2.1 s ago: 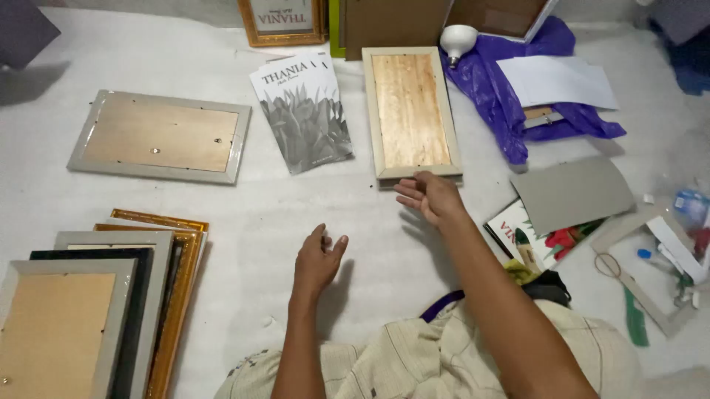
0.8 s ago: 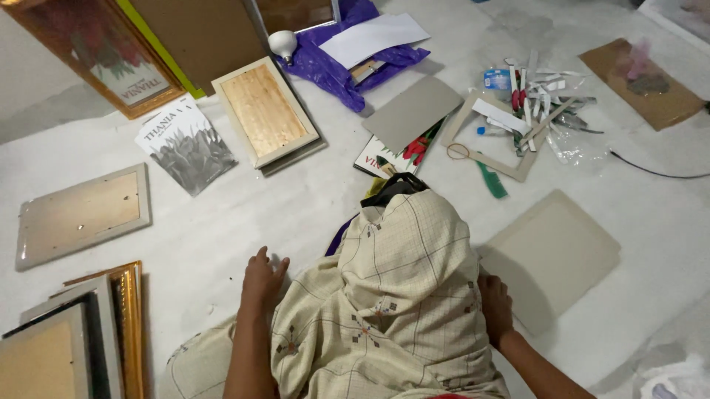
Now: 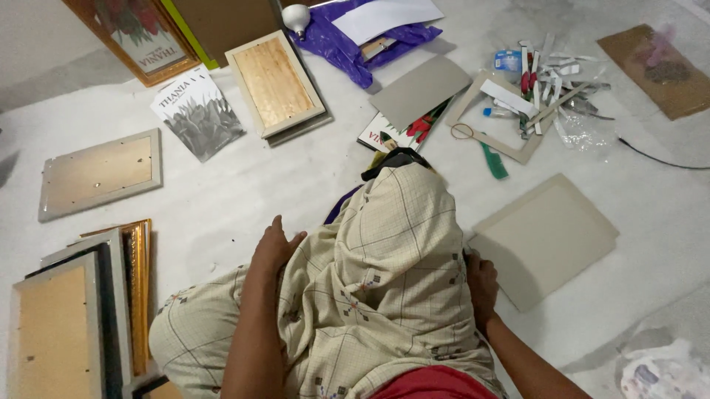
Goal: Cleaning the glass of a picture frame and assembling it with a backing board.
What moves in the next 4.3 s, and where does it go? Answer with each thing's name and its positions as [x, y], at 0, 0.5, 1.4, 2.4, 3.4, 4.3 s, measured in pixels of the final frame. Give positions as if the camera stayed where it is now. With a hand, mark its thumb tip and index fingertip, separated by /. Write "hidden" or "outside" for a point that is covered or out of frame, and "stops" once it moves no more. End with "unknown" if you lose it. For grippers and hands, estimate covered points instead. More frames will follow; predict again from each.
black smartphone: hidden [462, 270] [455, 281] [450, 289] [452, 272] [449, 275]
left hand: [304, 232]/[278, 219] [302, 246]/[285, 235] [300, 250]/[284, 242] [303, 240]/[285, 242] [303, 236]/[283, 235] [302, 228]/[284, 232]
right hand: [471, 262]/[471, 262] [466, 290]/[471, 277] [456, 297]/[466, 294] [454, 309]/[469, 289] [431, 298]/[431, 275] [430, 296]/[429, 282]

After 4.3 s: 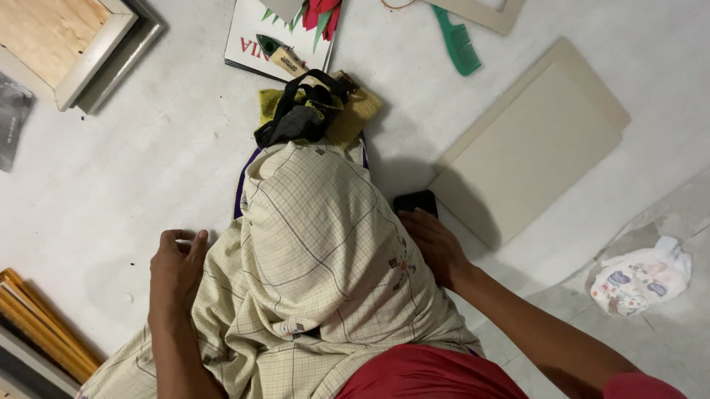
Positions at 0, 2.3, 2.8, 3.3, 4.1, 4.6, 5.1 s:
grey picture frame with glass: [48, 393] [48, 393] [48, 393] [48, 393] outside outside outside
left hand: [204, 231]/[189, 239] [228, 235]/[233, 239] [225, 238]/[231, 239] [76, 370]/[67, 351] outside outside outside

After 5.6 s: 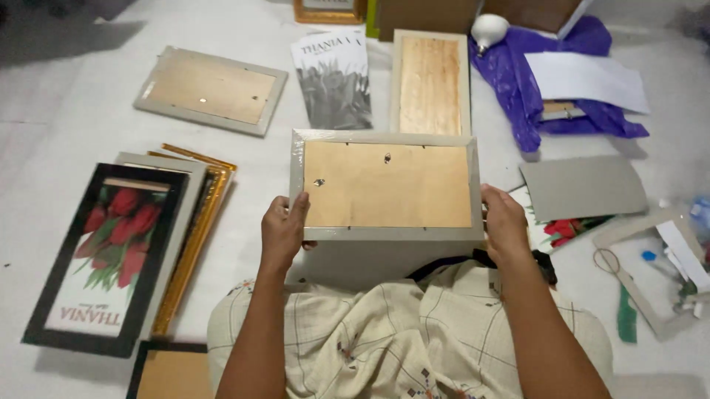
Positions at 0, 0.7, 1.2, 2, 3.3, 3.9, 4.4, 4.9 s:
grey picture frame with glass: [386, 185] [380, 219] [385, 222] [386, 213] [386, 225] stops
wooden backing board with metal hangers: [386, 185] [379, 221] [386, 223] [387, 211] [385, 227] stops
left hand: [304, 192]/[302, 210] [310, 199]/[301, 232] [318, 208]/[304, 236] [319, 226]/[311, 233] [322, 217]/[307, 215] stops
right hand: [484, 187]/[483, 187] [449, 219]/[458, 218] [452, 222]/[463, 219] [459, 212]/[459, 211] [445, 209]/[455, 207] [447, 211]/[451, 210] stops

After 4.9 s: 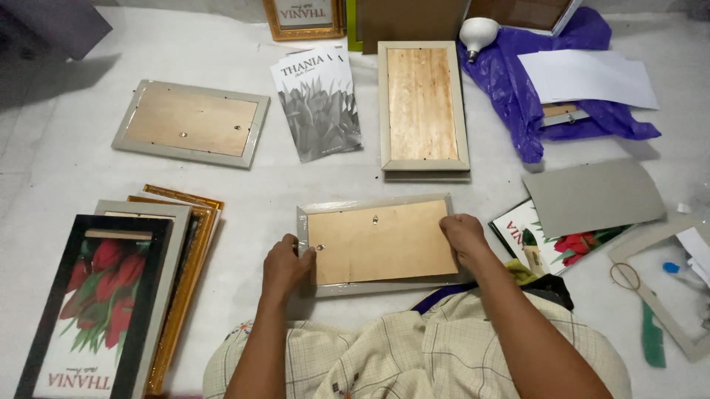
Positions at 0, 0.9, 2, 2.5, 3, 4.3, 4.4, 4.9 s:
grey picture frame with glass: [378, 245] [378, 244] [385, 231] stops
wooden backing board with metal hangers: [380, 242] [389, 233] [384, 205] [514, 140] [529, 156] [528, 145] stops
clear plastic film: hidden hidden hidden [401, 230] [401, 230] [381, 222] stops
left hand: [311, 250]/[296, 246] [303, 236]/[292, 241] [322, 241]/[327, 230] [500, 198]/[488, 187] [543, 211]/[528, 189] [349, 250]/[327, 223] [348, 249]/[327, 222] [367, 252]/[335, 212]
right hand: [444, 225]/[442, 224] [452, 204]/[449, 209] [516, 171]/[512, 163] [604, 153]/[621, 147] [546, 156]/[542, 156] [416, 239]/[437, 216] [417, 238]/[433, 217] [417, 213]/[420, 217]

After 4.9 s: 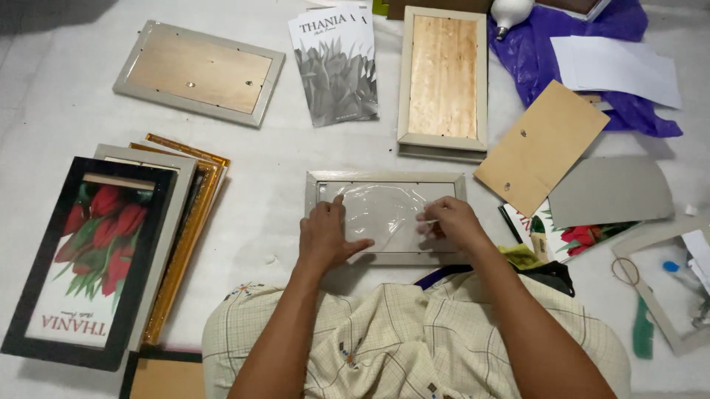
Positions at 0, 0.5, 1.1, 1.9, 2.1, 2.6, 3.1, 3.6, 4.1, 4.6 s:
clear plastic film: [383, 214] [370, 219] [235, 208] [228, 207] stops
grey cardboard sheet: [385, 217] [385, 217] [390, 216] [394, 215] [390, 215] [387, 194] [647, 188] [597, 217] stops
paintbrush with green-tipped handle: [540, 245] [540, 245] [540, 245] [540, 245] [540, 245] [540, 245] [540, 245] [540, 245] [568, 249] outside
left hand: [370, 243]/[341, 198] [371, 224]/[365, 211] [260, 214]/[209, 219] [345, 237]/[339, 222] [329, 232]/[326, 212] [323, 220]/[325, 200] [361, 236]/[354, 226] [409, 323]/[401, 305] [420, 342]/[415, 336] [420, 345]/[414, 338]
right hand: [425, 208]/[426, 213] [398, 217]/[399, 220] [432, 231]/[450, 225] [438, 229]/[457, 222] [441, 222]/[460, 215] [455, 204]/[454, 201] [667, 256]/[664, 267] [544, 287]/[568, 262] [552, 261]/[560, 257] outside

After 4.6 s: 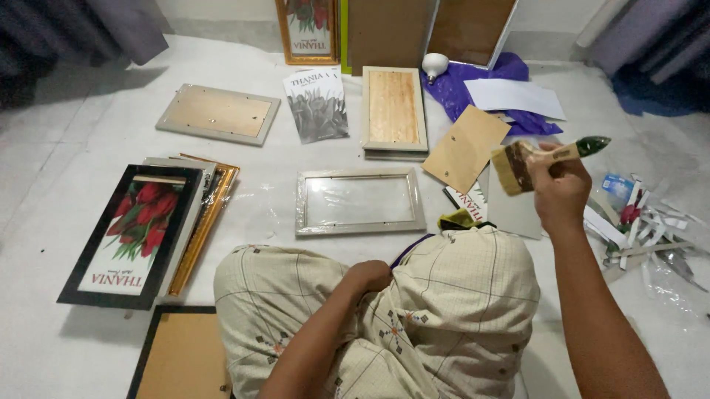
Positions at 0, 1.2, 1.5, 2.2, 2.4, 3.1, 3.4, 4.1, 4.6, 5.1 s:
paintbrush with green-tipped handle: [546, 158] [409, 124] [342, 147] [325, 154] [310, 153] [369, 166] [312, 177] [337, 169] [366, 161] [301, 176]
left hand: [386, 279]/[383, 280] [318, 164]/[314, 160] [299, 151]/[288, 147] [282, 148]/[274, 147] [278, 147]/[271, 149] [285, 154]/[280, 156] [291, 157]/[285, 160] stops
right hand: [534, 163]/[540, 149] [406, 132]/[411, 125] [350, 161]/[348, 158] [333, 164]/[335, 163] [317, 160]/[321, 160] [382, 177]/[381, 173] [319, 184]/[320, 182] [343, 178]/[347, 178] [381, 168]/[381, 164] [310, 185]/[311, 183]

